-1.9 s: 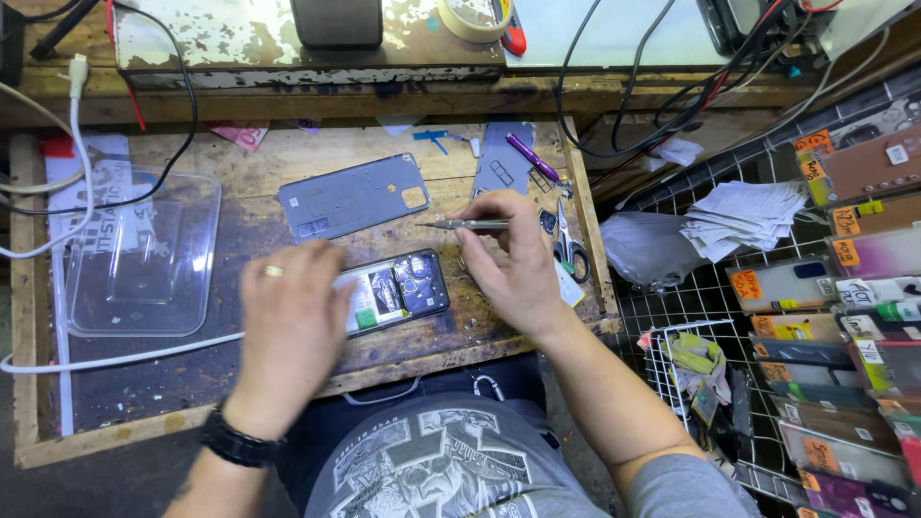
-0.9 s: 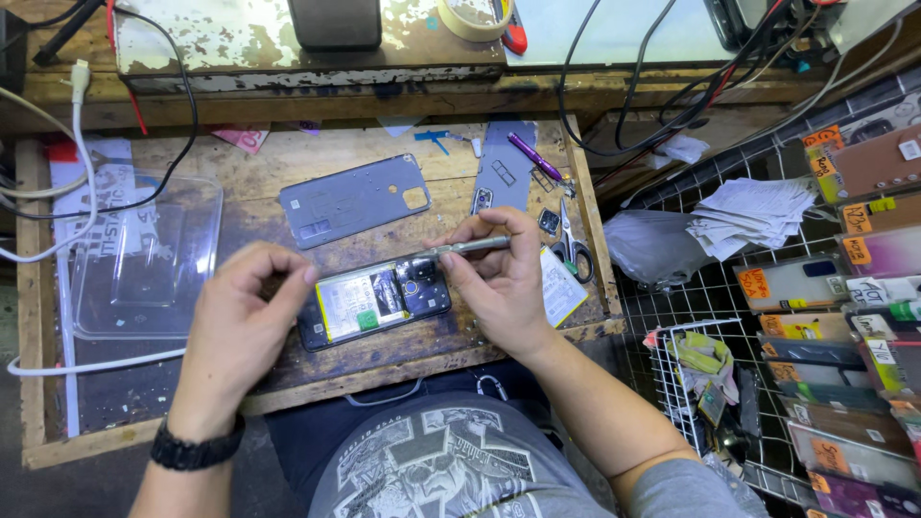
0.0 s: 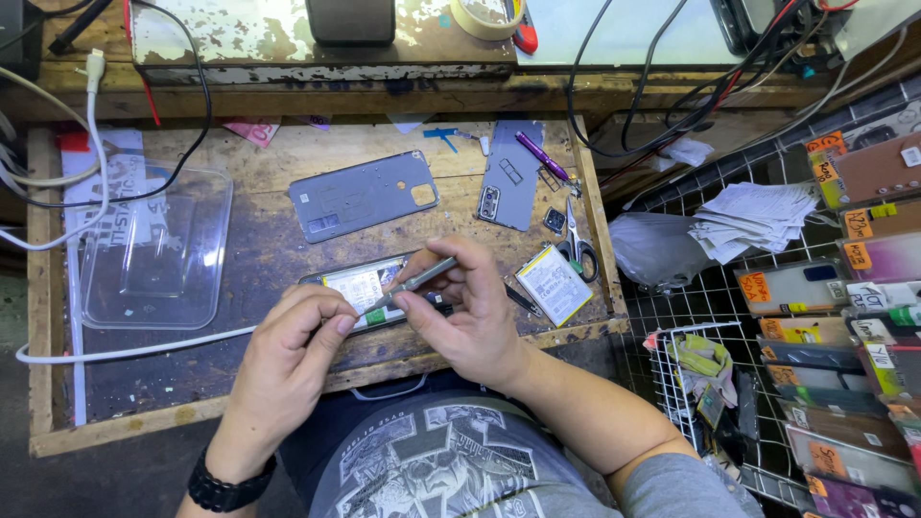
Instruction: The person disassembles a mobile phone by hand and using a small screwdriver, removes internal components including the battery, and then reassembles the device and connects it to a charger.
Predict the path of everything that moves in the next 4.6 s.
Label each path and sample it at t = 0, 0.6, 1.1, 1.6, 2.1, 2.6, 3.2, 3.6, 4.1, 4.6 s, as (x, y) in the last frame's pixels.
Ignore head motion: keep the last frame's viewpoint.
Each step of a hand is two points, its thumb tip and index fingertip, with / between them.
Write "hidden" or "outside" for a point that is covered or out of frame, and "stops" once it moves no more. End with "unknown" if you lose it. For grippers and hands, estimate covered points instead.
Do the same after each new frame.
small metal screwdriver: (417, 279) (346, 298) hidden hidden hidden hidden hidden hidden hidden (467, 213)
left hand: (348, 317)/(348, 320) (310, 345)/(322, 316) (306, 350)/(315, 313) (325, 349)/(289, 301) (324, 345)/(291, 311) (323, 346)/(289, 307) (325, 347)/(285, 286) (324, 346)/(292, 299) (330, 349)/(295, 292) (278, 270)/(273, 252)
right hand: (405, 302)/(431, 239) (338, 318)/(340, 276) (331, 323)/(323, 297) (305, 341)/(297, 321) (312, 324)/(306, 306) (306, 328)/(302, 309) (308, 317)/(298, 288) (307, 329)/(295, 306) (346, 295)/(327, 277) (460, 224)/(482, 180)

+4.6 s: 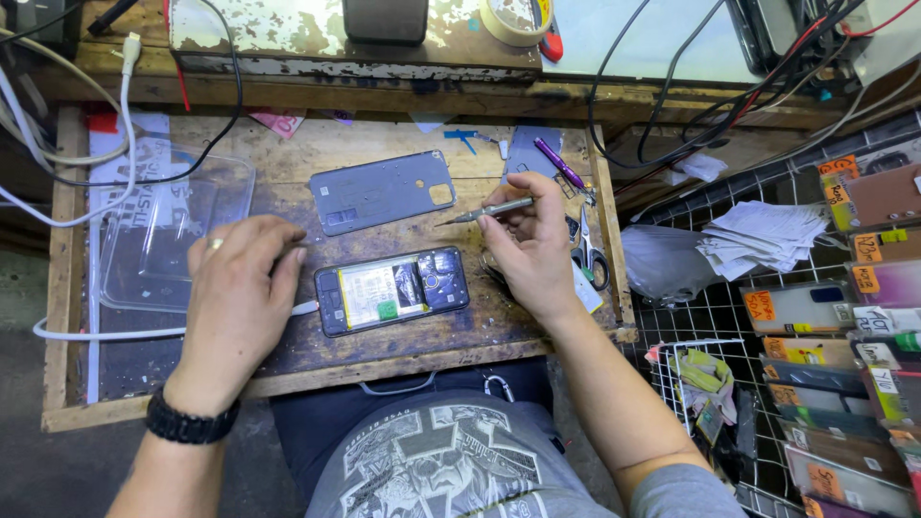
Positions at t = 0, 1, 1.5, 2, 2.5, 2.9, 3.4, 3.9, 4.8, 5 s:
small metal screwdriver: (489, 210) (498, 214) (398, 229) (387, 239) (384, 241) (354, 240) (326, 250) hidden hidden hidden
left hand: (301, 255)/(298, 237) (361, 199)/(350, 197) (332, 274)/(327, 256) (325, 283)/(318, 256) (330, 284)/(323, 262) (326, 284)/(319, 259) (311, 291)/(309, 248) (323, 316)/(309, 283) (346, 336)/(310, 309) (349, 337)/(312, 302)
right hand: (481, 221)/(507, 179) (491, 225)/(518, 179) (393, 246)/(423, 180) (382, 257)/(404, 182) (377, 262)/(397, 185) (350, 261)/(351, 189) (328, 262)/(315, 215) (314, 269)/(323, 258) (299, 281)/(293, 260) (303, 274)/(307, 263)

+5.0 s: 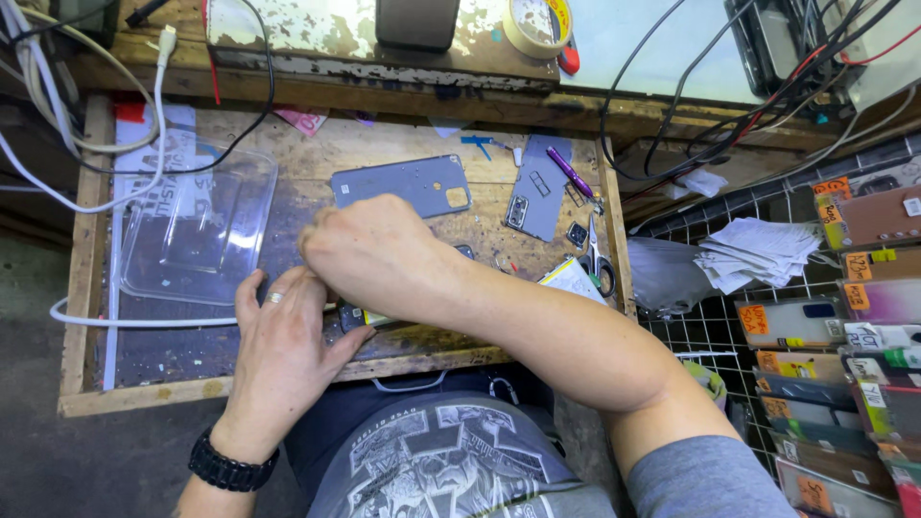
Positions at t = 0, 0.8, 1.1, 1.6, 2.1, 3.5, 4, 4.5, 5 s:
small metal screwdriver: hidden hidden hidden (467, 178) (526, 193) (431, 239) (392, 261) (374, 275) (366, 284)
left hand: (367, 330)/(334, 294) (367, 330)/(334, 291) (365, 330)/(333, 292) (359, 295)/(338, 253) (373, 225)/(375, 218) (372, 271)/(373, 275) (348, 293)/(348, 289) (341, 307)/(348, 299) (329, 314)/(346, 296)
right hand: (328, 265)/(331, 254) (327, 266)/(328, 247) (330, 271)/(326, 255) (468, 189)/(479, 158) (518, 198)/(546, 166) (425, 255)/(453, 200) (379, 277)/(395, 227) (363, 290)/(371, 252) (359, 299)/(364, 266)

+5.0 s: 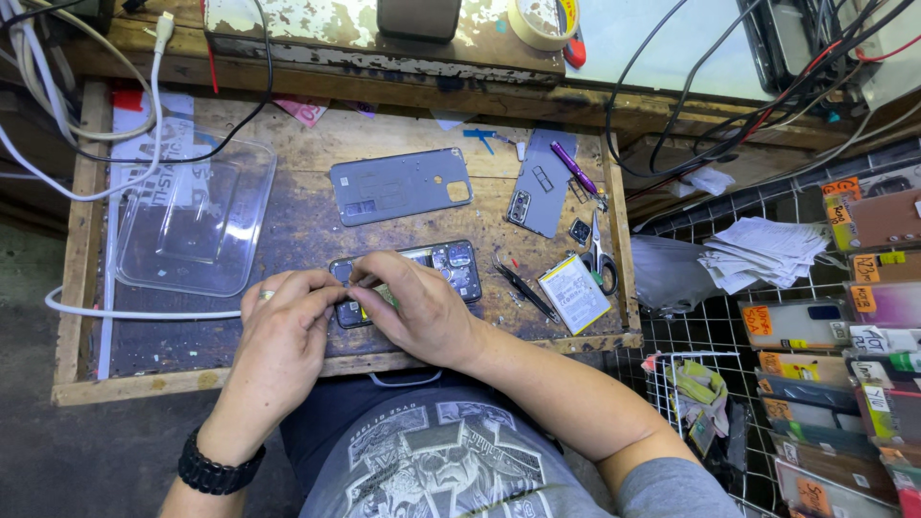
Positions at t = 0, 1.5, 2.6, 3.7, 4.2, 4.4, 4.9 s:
small metal screwdriver: (363, 282) hidden hidden (471, 164) (469, 169) (465, 169) (469, 185)
left hand: (326, 312)/(343, 293) (350, 331)/(321, 257) (312, 311)/(308, 306) (327, 265)/(317, 244) (324, 305)/(307, 277) (318, 303)/(303, 276) (305, 297)/(294, 281)
right hand: (356, 297)/(360, 264) (344, 306)/(338, 287) (323, 301)/(317, 282) (464, 172)/(486, 138) (465, 177)/(483, 147) (461, 174)/(478, 143) (462, 192)/(481, 166)

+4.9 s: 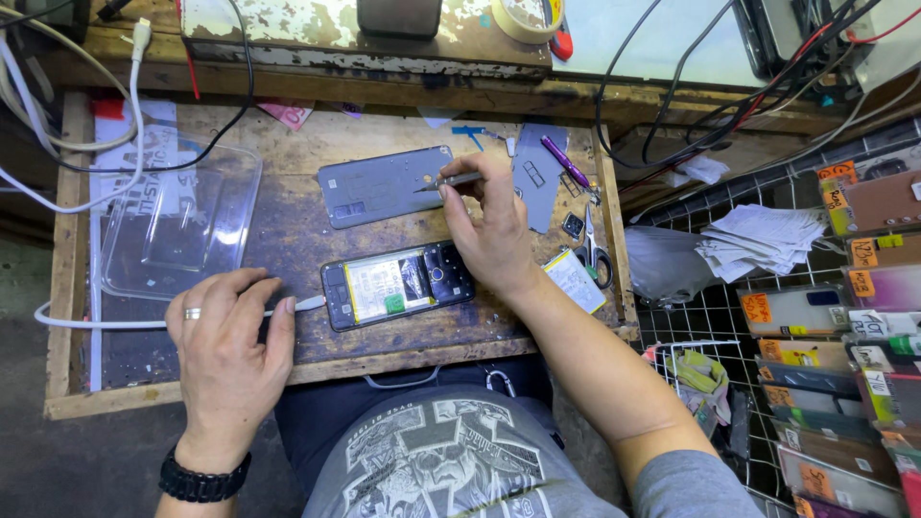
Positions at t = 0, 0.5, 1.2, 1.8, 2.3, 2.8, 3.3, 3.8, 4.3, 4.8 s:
small metal screwdriver: (452, 181) (436, 166) (438, 181) (378, 299) (367, 308) (360, 295) (359, 287) (358, 287) (358, 286) hidden
right hand: (445, 188)/(463, 160) (429, 169)/(443, 145) (432, 190)/(449, 167) (376, 312)/(391, 285) (365, 317)/(379, 292) (360, 307)/(373, 278) (361, 297)/(373, 268) (360, 296)/(372, 268) (359, 298)/(372, 268) (322, 294)/(334, 282)

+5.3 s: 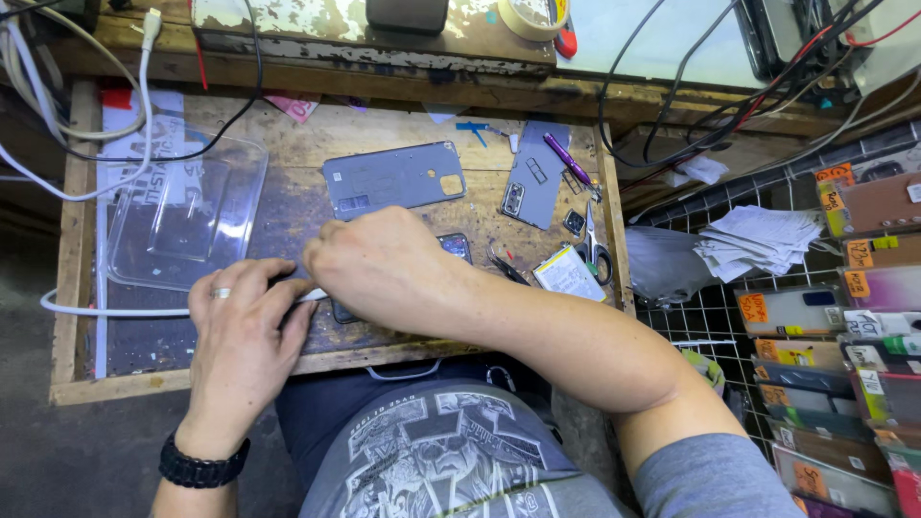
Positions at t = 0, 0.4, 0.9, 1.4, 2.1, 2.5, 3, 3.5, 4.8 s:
small metal screwdriver: hidden hidden hidden hidden (504, 128) (449, 140) (443, 145) (439, 194) (377, 245)
right hand: (332, 280)/(331, 271) (325, 279)/(324, 267) (328, 283)/(329, 272) (325, 285)/(318, 272) (496, 139)/(530, 95) (444, 151)/(463, 112) (437, 153)/(455, 114) (429, 210)/(450, 165) (372, 260)/(384, 221)

